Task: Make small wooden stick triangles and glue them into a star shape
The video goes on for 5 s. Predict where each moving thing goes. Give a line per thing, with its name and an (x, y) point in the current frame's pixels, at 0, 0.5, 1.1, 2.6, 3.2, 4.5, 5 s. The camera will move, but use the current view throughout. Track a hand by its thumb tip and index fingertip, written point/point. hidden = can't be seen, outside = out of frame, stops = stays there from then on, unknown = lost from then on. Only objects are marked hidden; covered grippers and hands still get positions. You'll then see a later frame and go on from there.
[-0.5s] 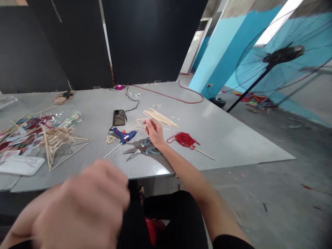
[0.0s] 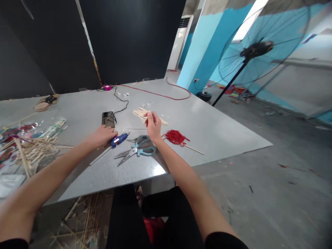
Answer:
small wooden stick triangle: (145, 117) (143, 117) (129, 130) (126, 132) stops
blue hot glue gun: (118, 140) (102, 130) (113, 149) (110, 148) stops
left hand: (110, 138)/(116, 138) (103, 139)/(102, 129) (108, 151)/(109, 144) (108, 148)/(107, 144) stops
right hand: (150, 111)/(145, 117) (146, 114)/(141, 118) (133, 131)/(128, 134) (130, 136)/(123, 135) stops

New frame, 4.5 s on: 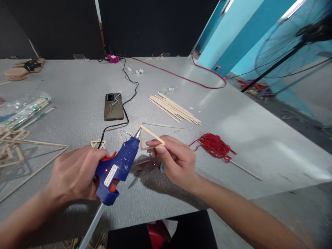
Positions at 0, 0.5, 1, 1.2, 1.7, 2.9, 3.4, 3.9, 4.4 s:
small wooden stick triangle: (150, 139) (150, 139) (153, 132) (153, 133) (150, 137) (148, 138) (149, 138) (149, 137) (157, 128)
blue hot glue gun: (117, 169) (117, 168) (114, 166) (115, 166) (117, 166) (117, 166) (117, 166) (115, 163) (100, 144)
left hand: (114, 171)/(109, 159) (114, 170)/(109, 158) (112, 170)/(105, 157) (113, 168)/(106, 155) (110, 165)/(109, 157) (106, 166)/(111, 159) (107, 165)/(110, 158) (106, 162)/(107, 154) (97, 156)/(98, 141)
right hand: (155, 147)/(143, 146) (155, 147)/(144, 145) (160, 139)/(148, 140) (160, 138)/(149, 140) (156, 143)/(146, 144) (155, 143)/(143, 146) (154, 143)/(143, 145) (156, 142)/(145, 146) (163, 133)/(155, 138)

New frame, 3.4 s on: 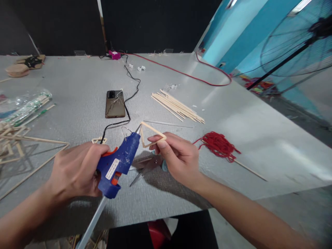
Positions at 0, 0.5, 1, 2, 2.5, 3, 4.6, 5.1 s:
small wooden stick triangle: (151, 136) (152, 135) (160, 126) (159, 130) (159, 133) (160, 137) (161, 132) (168, 148)
blue hot glue gun: (118, 164) (116, 161) (101, 142) (121, 170) (121, 172) (120, 174) (113, 179) (116, 183)
left hand: (108, 163)/(111, 155) (107, 160)/(108, 152) (98, 153)/(99, 138) (109, 171)/(116, 162) (110, 169)/(115, 163) (114, 174)/(114, 163) (109, 178)/(110, 165) (110, 171)/(110, 167)
right hand: (157, 141)/(145, 143) (159, 140)/(147, 144) (166, 131)/(158, 136) (161, 140)/(152, 135) (162, 142)/(152, 136) (162, 146)/(154, 139) (163, 143)/(156, 136) (171, 151)/(161, 147)

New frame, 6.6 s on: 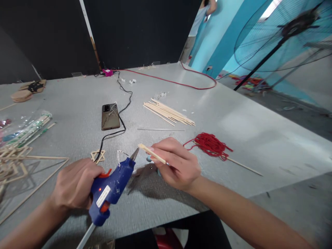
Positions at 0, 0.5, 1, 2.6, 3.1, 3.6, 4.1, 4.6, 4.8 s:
small wooden stick triangle: (151, 154) (150, 153) (152, 151) (152, 138) (150, 127) (146, 124) (141, 134) (135, 139) (135, 142)
blue hot glue gun: (111, 190) (111, 189) (111, 190) (110, 184) (76, 139) (87, 142) (114, 162) stops
left hand: (104, 179)/(106, 177) (107, 181)/(107, 177) (106, 181)/(106, 175) (108, 188)/(106, 171) (87, 155)/(89, 146) (96, 157)/(96, 149) (106, 172)/(110, 159) stops
right hand: (155, 156)/(144, 152) (155, 157)/(143, 153) (155, 156)/(144, 151) (154, 148)/(146, 143) (153, 134)/(147, 140) (151, 129)/(147, 121) (147, 141)/(140, 137) (145, 146)/(136, 143) (143, 147)/(135, 146)

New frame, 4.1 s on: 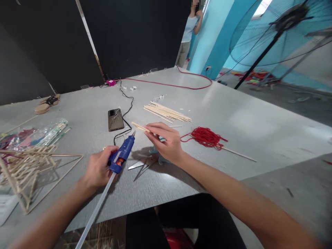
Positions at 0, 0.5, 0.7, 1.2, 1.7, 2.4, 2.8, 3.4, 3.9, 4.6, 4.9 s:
small wooden stick triangle: (141, 128) (137, 132) (137, 134) (136, 135) (146, 120) (137, 132) (136, 132) (139, 129) (144, 121) (141, 124) (142, 123)
right hand: (147, 133)/(141, 130) (145, 137)/(137, 135) (144, 138)/(137, 137) (144, 138)/(137, 136) (150, 126)/(147, 124) (144, 137)/(138, 134) (143, 137)/(137, 135) (145, 135)/(139, 133) (148, 126)/(145, 123) (145, 130)/(143, 127) (146, 127)/(144, 125)

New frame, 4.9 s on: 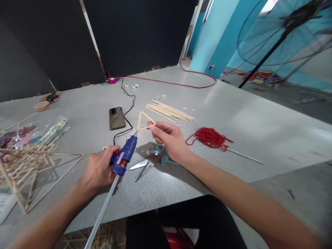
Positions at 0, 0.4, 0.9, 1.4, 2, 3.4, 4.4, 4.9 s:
small wooden stick triangle: (145, 122) (146, 121) (151, 118) (137, 143) (130, 152) (129, 153) (145, 121) (142, 130)
blue hot glue gun: (123, 156) (124, 156) (92, 133) (94, 134) (101, 140) (101, 142) (126, 164) (121, 161)
left hand: (116, 162)/(121, 153) (116, 162)/(120, 153) (102, 142)/(102, 139) (112, 139)/(105, 140) (126, 151)/(114, 145) (127, 150)/(113, 145) (122, 165)/(121, 157) (117, 164)/(115, 154)
right hand: (149, 127)/(147, 124) (150, 124)/(148, 124) (152, 123)/(148, 122) (143, 139)/(141, 139) (141, 148)/(133, 151) (137, 160)/(130, 161) (151, 127)/(150, 124) (149, 136)/(147, 135)

